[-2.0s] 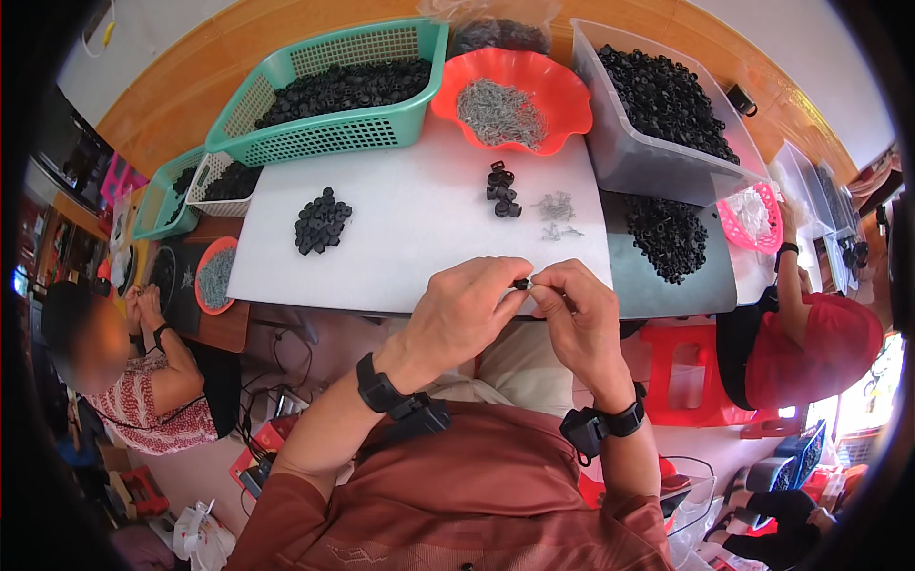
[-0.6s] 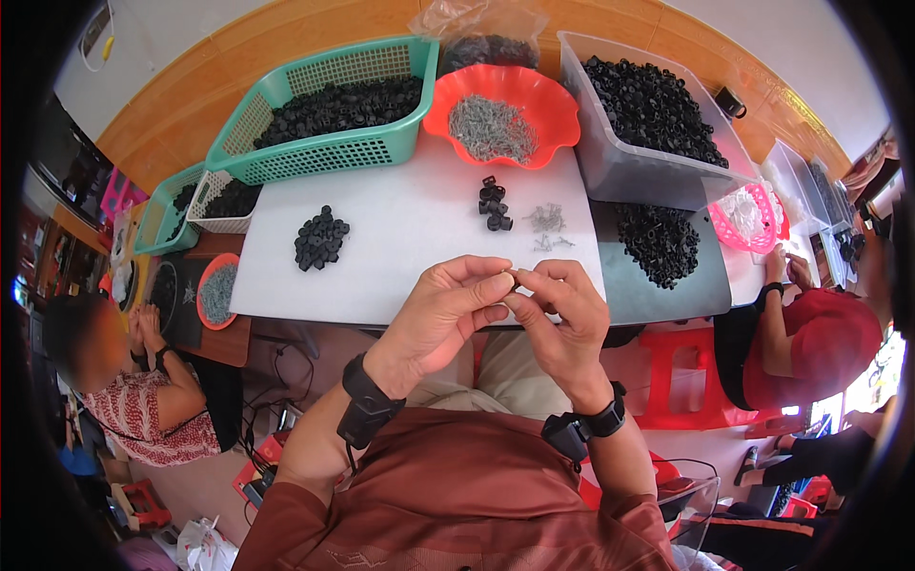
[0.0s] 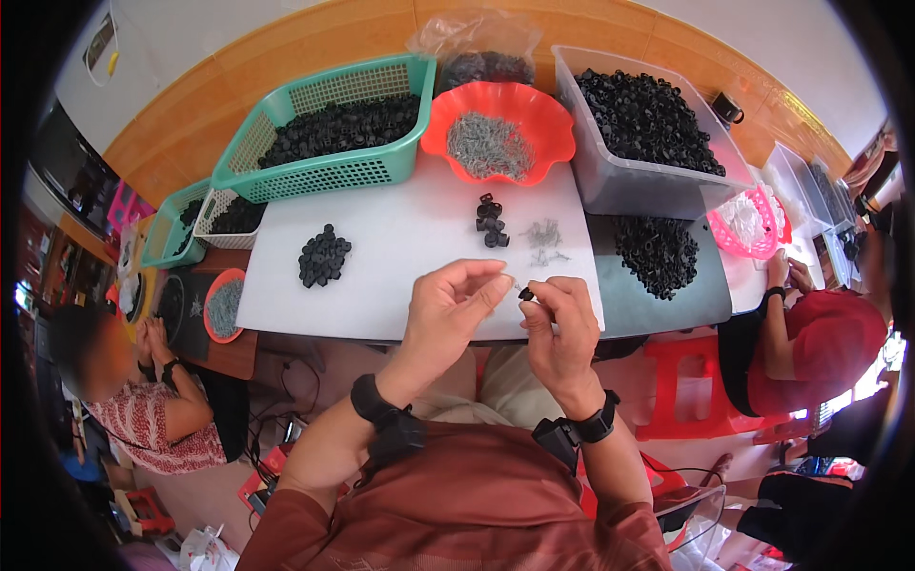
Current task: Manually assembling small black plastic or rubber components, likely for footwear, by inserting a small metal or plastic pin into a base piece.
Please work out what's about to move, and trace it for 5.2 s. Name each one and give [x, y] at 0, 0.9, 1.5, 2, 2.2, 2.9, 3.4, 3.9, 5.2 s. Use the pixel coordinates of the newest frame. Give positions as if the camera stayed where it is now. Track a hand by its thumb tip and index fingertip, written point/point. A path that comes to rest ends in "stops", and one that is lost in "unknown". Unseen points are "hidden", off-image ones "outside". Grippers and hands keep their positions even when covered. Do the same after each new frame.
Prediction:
small black plastic insert: [526, 294] [543, 288] [548, 288] [545, 288] [546, 288] [545, 287] [545, 287] [546, 288] [520, 290]
round black plastic cap: hidden hidden [494, 245] [465, 255] [478, 248] [469, 250] [462, 258] [459, 250] [466, 273]
thin metal spring pin: [516, 287] [535, 282] [539, 283] [537, 282] [537, 282] [537, 281] [536, 282] [538, 282] [510, 286]
left hand: [502, 283]/[506, 271] [495, 254]/[502, 241] [483, 259]/[489, 240] [463, 265]/[466, 251] [471, 257]/[476, 241] [466, 258]/[469, 244] [464, 267]/[463, 253] [462, 262]/[461, 244] [445, 269]/[464, 257]
right hand: [522, 303]/[530, 284] [539, 297]/[546, 283] [543, 297]/[548, 282] [541, 296]/[547, 281] [542, 296]/[547, 281] [541, 296]/[547, 282] [541, 296]/[546, 283] [541, 296]/[547, 281] [515, 301]/[522, 283]

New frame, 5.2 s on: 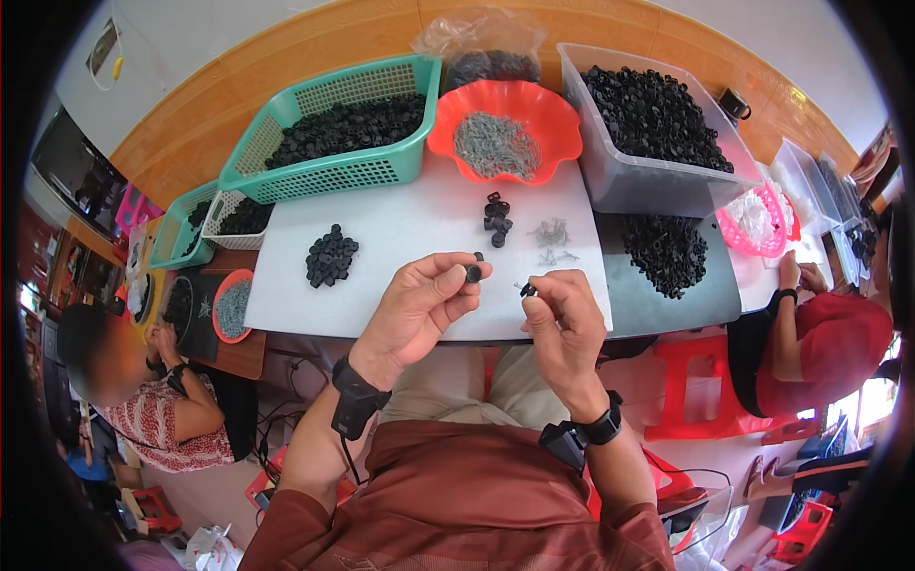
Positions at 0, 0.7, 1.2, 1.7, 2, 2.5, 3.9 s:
small black plastic insert: [528, 290] [503, 294] [507, 300] [509, 300] [509, 300] [511, 300] [515, 306]
round black plastic cap: [473, 273] [493, 289] [500, 296] [503, 298] [505, 297] [508, 298] [513, 304]
left hand: [453, 269]/[471, 257] [473, 285]/[491, 273] [481, 293]/[498, 279] [485, 295]/[500, 282] [487, 296]/[501, 281] [491, 299]/[504, 287] [500, 311]/[513, 291]
right hand: [523, 301]/[530, 283] [498, 304]/[504, 282] [501, 313]/[510, 291] [507, 310]/[513, 286] [507, 308]/[515, 288] [513, 310]/[518, 287] [520, 313]/[524, 292]

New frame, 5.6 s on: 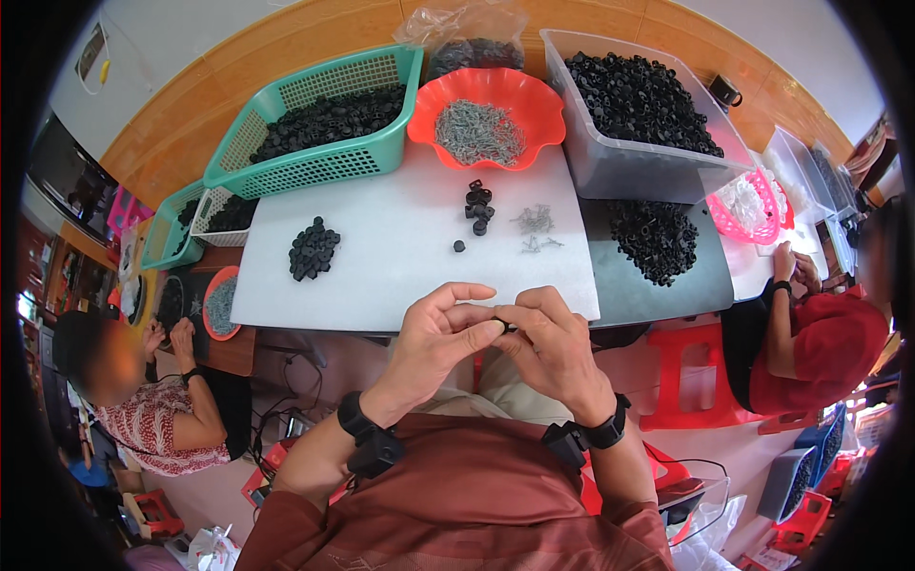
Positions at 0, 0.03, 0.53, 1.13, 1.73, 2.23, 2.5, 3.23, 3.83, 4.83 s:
small black plastic insert: [506, 327] [506, 327] [498, 319] [480, 300] [473, 287] hidden hidden hidden hidden hidden
round black plastic cap: [503, 325] [504, 325] [497, 319] [480, 300] [473, 287] hidden hidden hidden hidden hidden
small black plastic insert: [459, 246] [459, 246] [459, 246] [459, 246] [459, 246] [459, 246] [459, 246] [480, 259] [496, 285] [509, 298]
thin metal spring pin: hidden hidden hidden hidden hidden hidden hidden [524, 270] [504, 289] hidden
left hand: [494, 326]/[494, 293] [494, 327]/[494, 294] [490, 324]/[489, 301] [482, 311]/[477, 290] [474, 297]/[477, 283] [389, 155]/[380, 132] [429, 212]/[423, 185] [475, 267]/[483, 254] [478, 283]/[490, 274] [492, 295]/[503, 290]
right hand: [496, 338]/[499, 309] [496, 339]/[498, 311] [504, 337]/[505, 309] [546, 256]/[535, 251] [544, 269]/[537, 262] [537, 281]/[537, 270] [537, 276]/[534, 266] [530, 282]/[530, 270] [505, 302]/[506, 284] [508, 310]/[512, 282]

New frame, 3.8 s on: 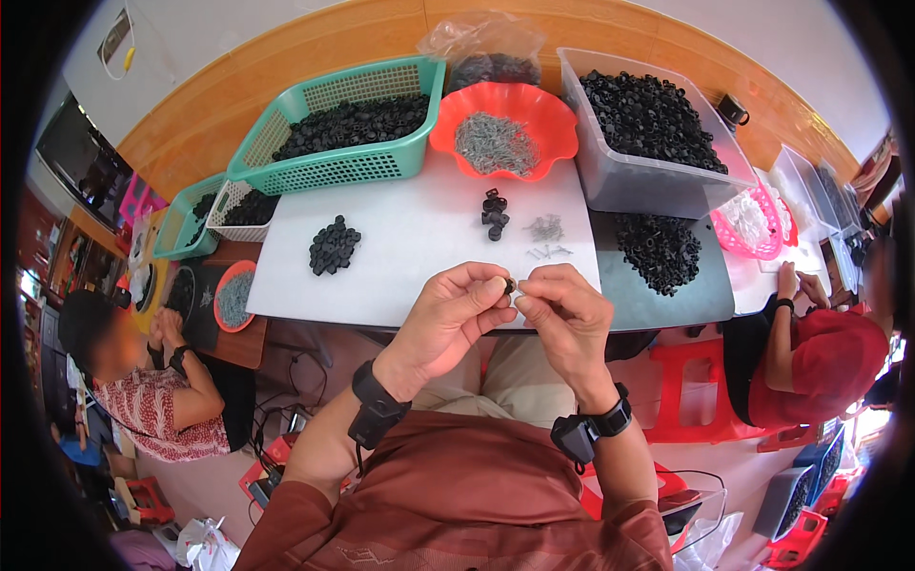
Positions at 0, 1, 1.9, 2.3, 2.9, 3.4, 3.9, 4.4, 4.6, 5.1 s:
small black plastic insert: [509, 285] [521, 299] [524, 294] [523, 292] [539, 284] [545, 285] stops
round black plastic cap: hidden hidden [494, 233] [494, 233] [494, 236] [490, 244] [490, 244] [491, 245] [491, 244] [492, 255]
thin metal spring pin: [516, 290] hidden hidden hidden [530, 279] [536, 278] stops
left hand: [492, 283]/[503, 275] [505, 295]/[515, 291] [506, 292]/[522, 281] [507, 287]/[517, 277] [497, 247]/[488, 229] [488, 251]/[490, 235] [486, 253]/[497, 234] [480, 252]/[491, 237] [479, 253]/[489, 238] [488, 267]/[493, 253]
right hand: [516, 302]/[518, 285] [519, 311]/[524, 284] [519, 306]/[527, 284] [518, 302]/[526, 283] [532, 294]/[546, 276] [537, 295]/[550, 280] [540, 293]/[550, 280] stops

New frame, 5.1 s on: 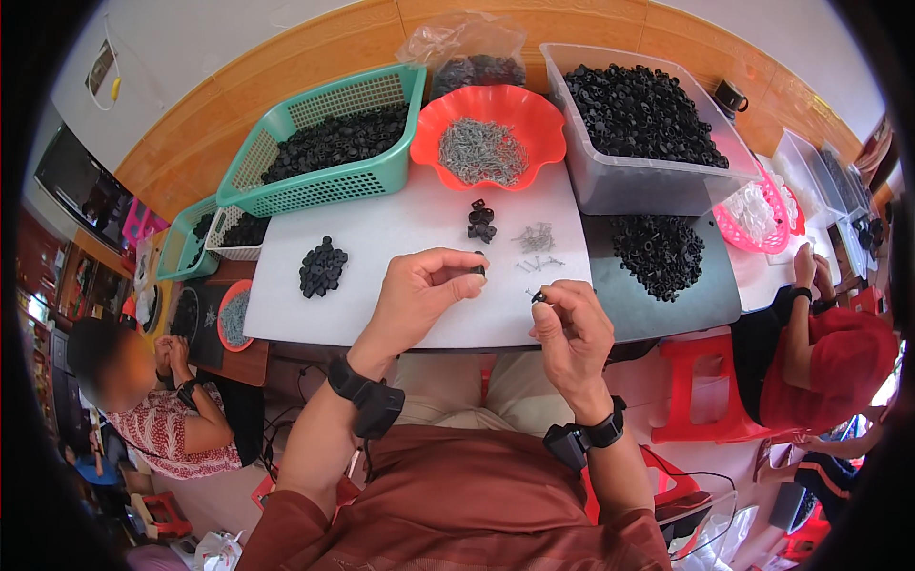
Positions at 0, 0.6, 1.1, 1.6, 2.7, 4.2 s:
small black plastic insert: [539, 297] [521, 302] [502, 308] [505, 312] [517, 315] [520, 324]
round black plastic cap: [478, 271] [484, 293] [491, 302] [495, 307] [511, 312] [515, 322]
thin metal spring pin: [529, 291] [511, 298] hidden hidden hidden hidden
left hand: [476, 283]/[481, 268] [464, 291]/[482, 273] [471, 302]/[488, 282] [477, 308]/[494, 289] [497, 316]/[509, 299] [504, 326]/[518, 311]
right hand: [535, 307]/[541, 294] [515, 314]/[525, 293] [498, 319]/[506, 296] [501, 322]/[505, 297] [515, 322]/[522, 300] [521, 327]/[527, 311]

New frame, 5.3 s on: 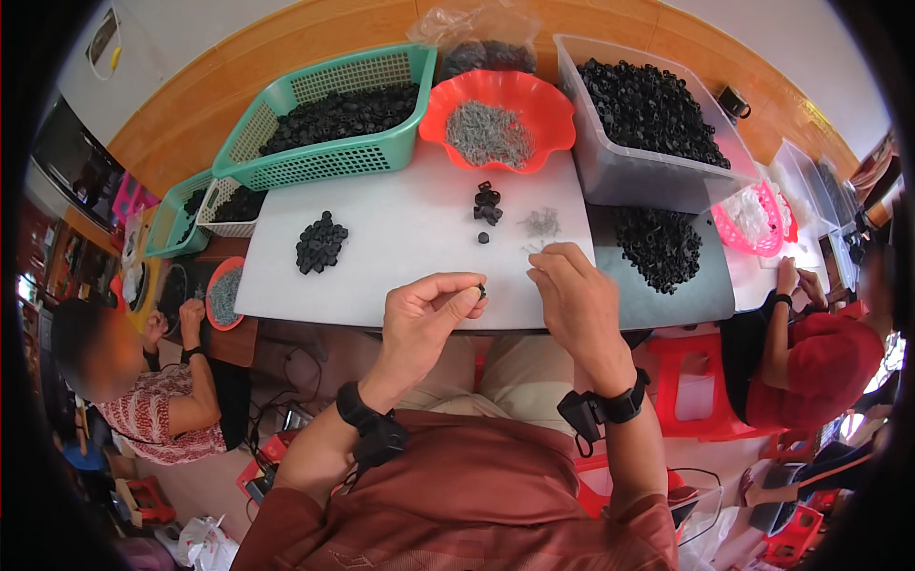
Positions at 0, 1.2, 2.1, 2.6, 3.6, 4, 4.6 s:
small black plastic insert: [480, 291] [462, 280] [442, 240] hidden hidden hidden hidden
round black plastic cap: [480, 291] [462, 280] [442, 240] hidden hidden hidden hidden
small black plastic insert: [483, 238] [483, 238] [483, 238] [483, 238] [503, 243] [529, 262] [524, 259]
left hand: [473, 296]/[480, 279] [463, 290]/[466, 272] [449, 249]/[442, 231] [370, 128]/[362, 109] [498, 250]/[501, 240] [516, 264]/[523, 252] [511, 260]/[518, 255]
right hand: [537, 274]/[537, 262] [539, 273]/[524, 260] [519, 273]/[522, 266] [518, 274]/[522, 267] [528, 261]/[528, 248] [534, 260]/[535, 247] [530, 275]/[528, 252]

